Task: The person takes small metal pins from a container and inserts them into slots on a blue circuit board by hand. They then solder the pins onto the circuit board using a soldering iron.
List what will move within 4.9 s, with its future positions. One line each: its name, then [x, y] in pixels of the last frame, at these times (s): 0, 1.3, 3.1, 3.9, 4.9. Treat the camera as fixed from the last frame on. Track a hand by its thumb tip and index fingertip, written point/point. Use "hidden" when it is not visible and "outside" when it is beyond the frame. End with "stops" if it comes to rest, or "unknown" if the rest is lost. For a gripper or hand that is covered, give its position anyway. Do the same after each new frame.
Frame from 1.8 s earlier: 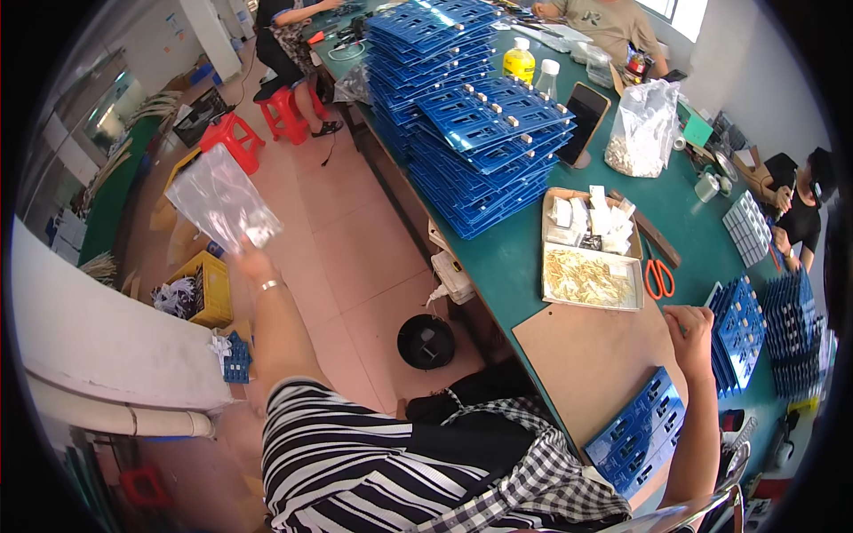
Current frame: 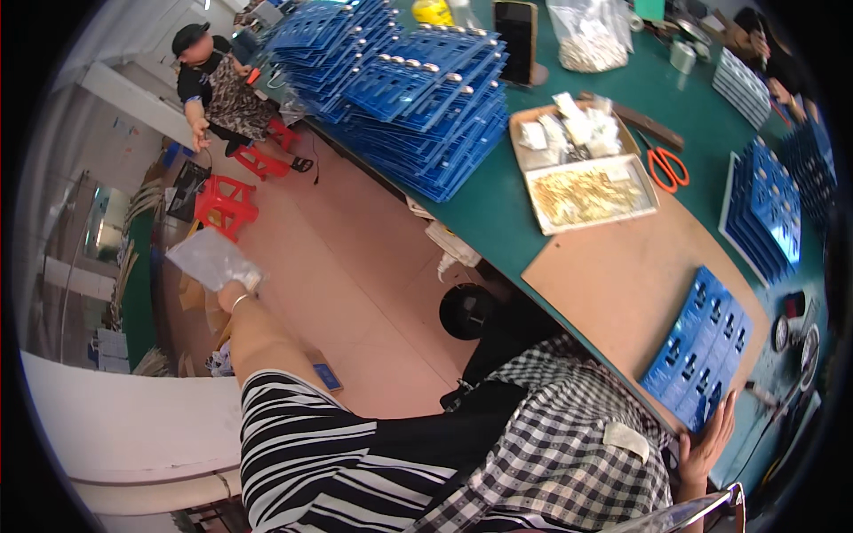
clear plastic bag with a few small parts: [213, 260] [303, 93] hidden hidden hidden
left hand: [277, 287]/[274, 294] [390, 296]/[388, 309] [591, 183]/[590, 172] [589, 201]/[590, 187] [583, 199]/[591, 187]
right hand: [684, 437]/[724, 405] [686, 440]/[716, 411] [682, 496]/[685, 487] [652, 478]/[654, 467] [697, 483]/[713, 438]

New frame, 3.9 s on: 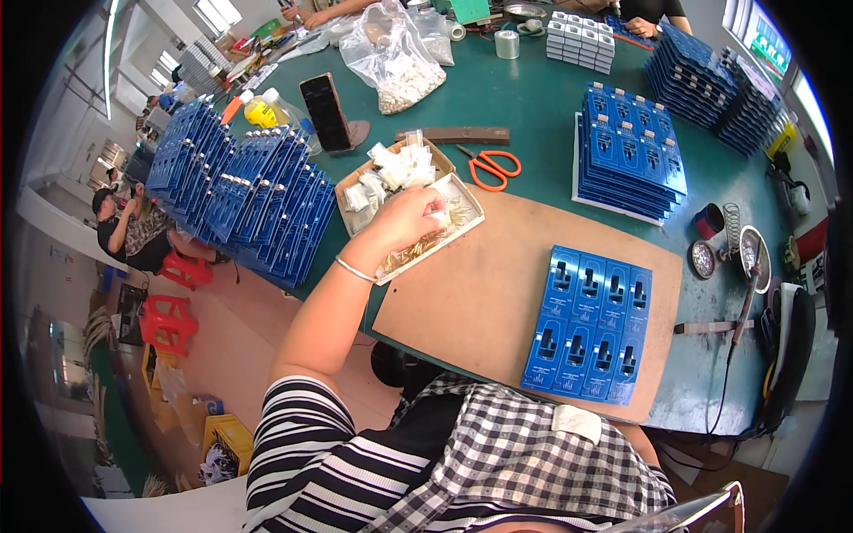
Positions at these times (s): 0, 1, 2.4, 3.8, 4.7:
small bunch of gold metal pins: hidden [463, 215] [525, 294] [557, 319] [559, 319]
left hand: [460, 220]/[459, 206] [451, 221]/[458, 206] [517, 292]/[524, 284] [549, 315]/[555, 309] [553, 333]/[560, 310]
right hand: [642, 450]/[640, 439] [640, 457]/[649, 404] [552, 283]/[549, 261] [549, 332]/[561, 299] [566, 325]/[570, 322]

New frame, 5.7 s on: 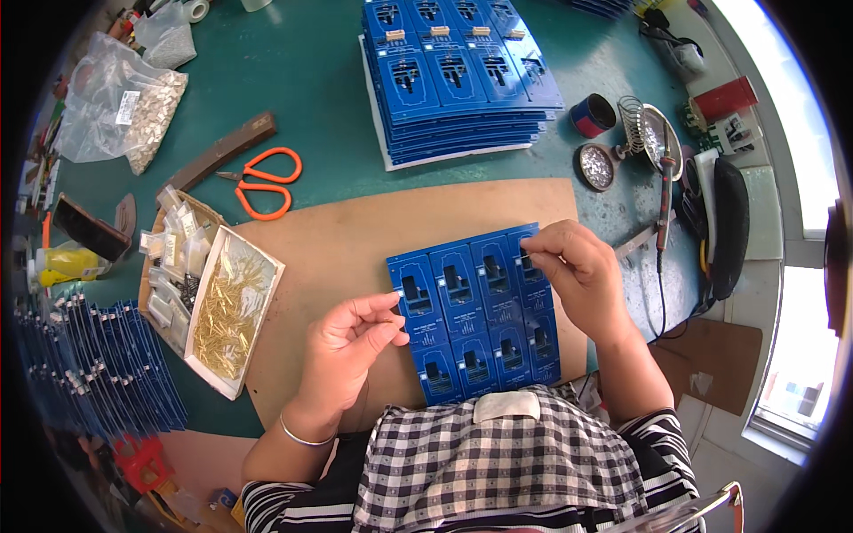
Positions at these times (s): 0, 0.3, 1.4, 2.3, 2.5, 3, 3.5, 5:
small bunch of gold metal pins: [401, 321] [398, 333] [477, 318] [490, 320] [494, 316] [482, 318] stops
single gold metal pin: [525, 256] [552, 270] hidden hidden hidden hidden hidden hidden
single gold metal pin: hidden hidden hidden hidden hidden [529, 258] hidden [497, 287]
left hand: [391, 325]/[394, 312] [388, 332]/[390, 324] [466, 329]/[472, 309] [481, 326]/[482, 290] [482, 324]/[489, 286] [475, 319]/[478, 312] [478, 320]/[481, 298] [478, 319]/[484, 298]
right hand: [536, 260]/[528, 249] [562, 271]/[559, 268] [541, 263]/[527, 224] [504, 324]/[505, 306] [504, 319]/[509, 312] [538, 262]/[541, 256] [535, 266]/[536, 259] [511, 289]/[515, 282]

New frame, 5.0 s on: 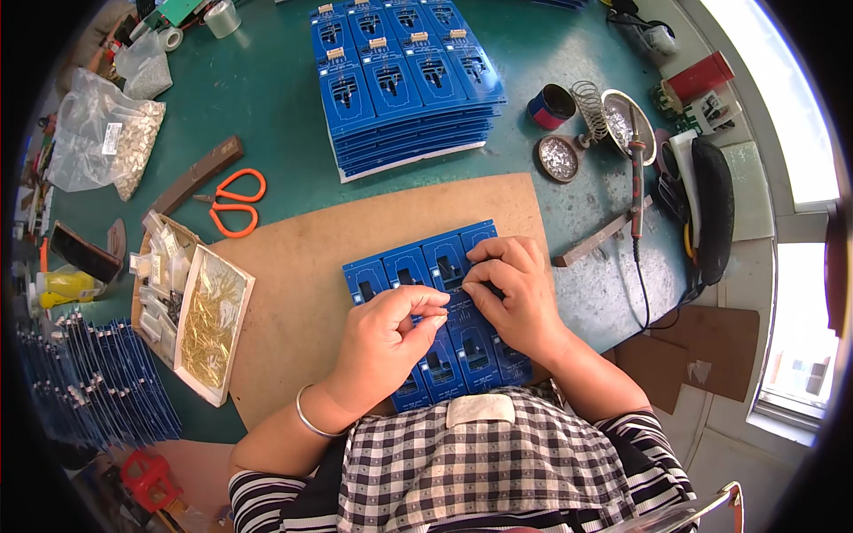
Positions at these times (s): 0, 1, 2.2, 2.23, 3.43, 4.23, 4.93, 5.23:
small bunch of gold metal pins: [444, 314] [444, 313] [437, 310] [437, 312] [431, 319] [431, 316] [413, 341] [406, 360]
left hand: [437, 321]/[440, 299] [438, 322]/[441, 298] [428, 311]/[430, 304] [426, 311]/[428, 304] [424, 318]/[424, 313] [424, 316]/[425, 312] [401, 341]/[408, 339] [390, 359]/[402, 357]
right hand: [472, 289]/[474, 281] [472, 293]/[471, 283] [447, 328]/[450, 307] [441, 328]/[447, 309] [509, 282]/[512, 278] [502, 284]/[502, 278] [507, 288]/[504, 259] [505, 286]/[507, 255]

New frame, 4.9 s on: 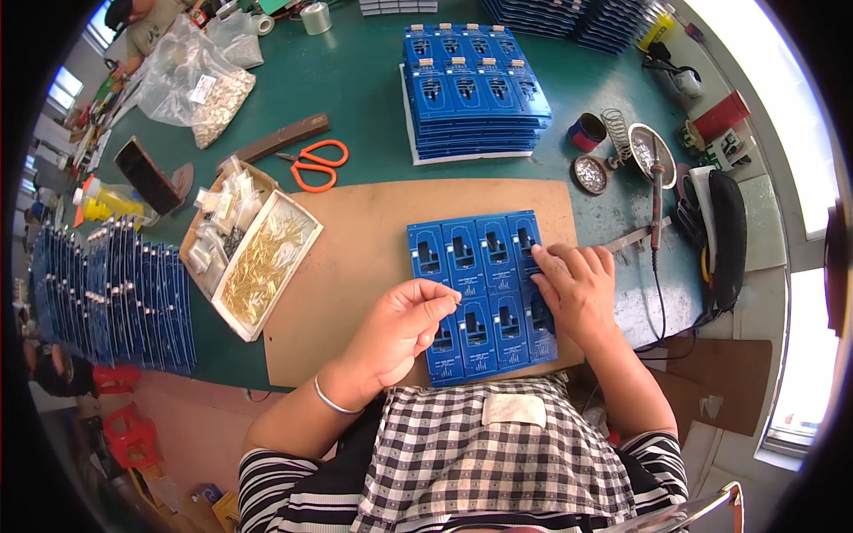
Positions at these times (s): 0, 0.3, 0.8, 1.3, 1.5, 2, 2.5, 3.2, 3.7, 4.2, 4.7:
small bunch of gold metal pins: [456, 300] [446, 320] [448, 348] [421, 348] [423, 345] [425, 347] [423, 349] [408, 346] hidden hidden hidden
left hand: [446, 298]/[452, 298] [432, 316]/[443, 317] [437, 340]/[445, 347] [414, 344]/[421, 346] [415, 344]/[422, 344] [418, 348]/[421, 350] [418, 351]/[420, 351] [394, 331]/[408, 344] [416, 325]/[431, 349] [424, 290]/[438, 316] [354, 265]/[375, 290]
right hand: [540, 277]/[540, 247] [539, 274]/[543, 245] [459, 353]/[456, 346] [474, 328]/[475, 324] [467, 330]/[469, 325] [464, 327]/[467, 324] [463, 330]/[463, 326] [454, 373]/[459, 321] [436, 367]/[424, 349] [443, 357]/[431, 339] [446, 443]/[412, 440]

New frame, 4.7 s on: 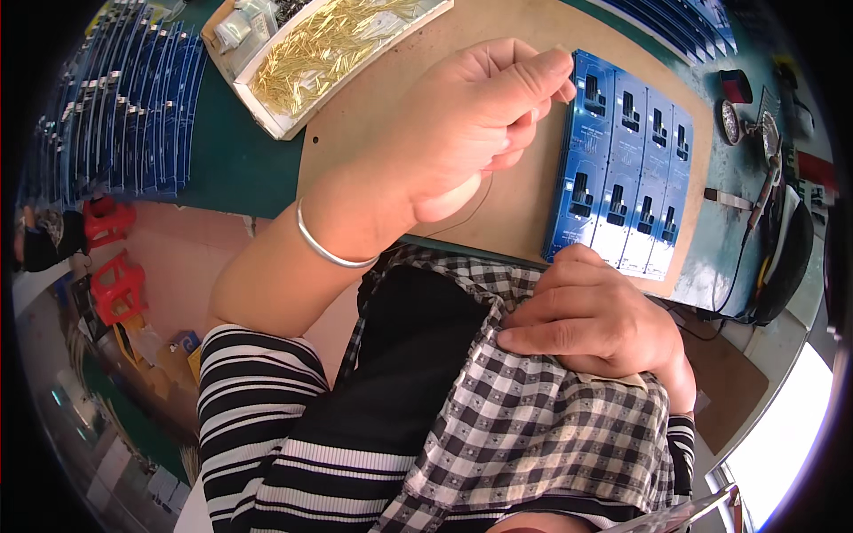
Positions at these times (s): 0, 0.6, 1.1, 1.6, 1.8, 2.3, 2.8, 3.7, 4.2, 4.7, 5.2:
single gold metal pin: hidden hidden hidden [598, 223] [598, 210] [576, 201] [579, 199] [619, 208] [627, 207] [579, 202] [577, 201]
left hand: [565, 44]/[564, 98] [640, 213]/[625, 230] [306, 49]/outside [257, 100]/[233, 4] [269, 66]/[305, 32] [284, 42]/[289, 12] [294, 48]/[294, 11] [284, 50]/[287, 11] [280, 53]/[283, 19] [270, 53]/[276, 29] [264, 52]/[271, 26]
right hand: [537, 351]/[508, 340] [620, 232]/[645, 232] [673, 231]/[681, 226] [605, 230]/[611, 222] [598, 231]/[604, 221] [585, 210]/[586, 201] [589, 205]/[589, 198] [617, 213]/[626, 211] [629, 209]/[631, 196] [589, 209]/[595, 201] [589, 210]/[592, 199]

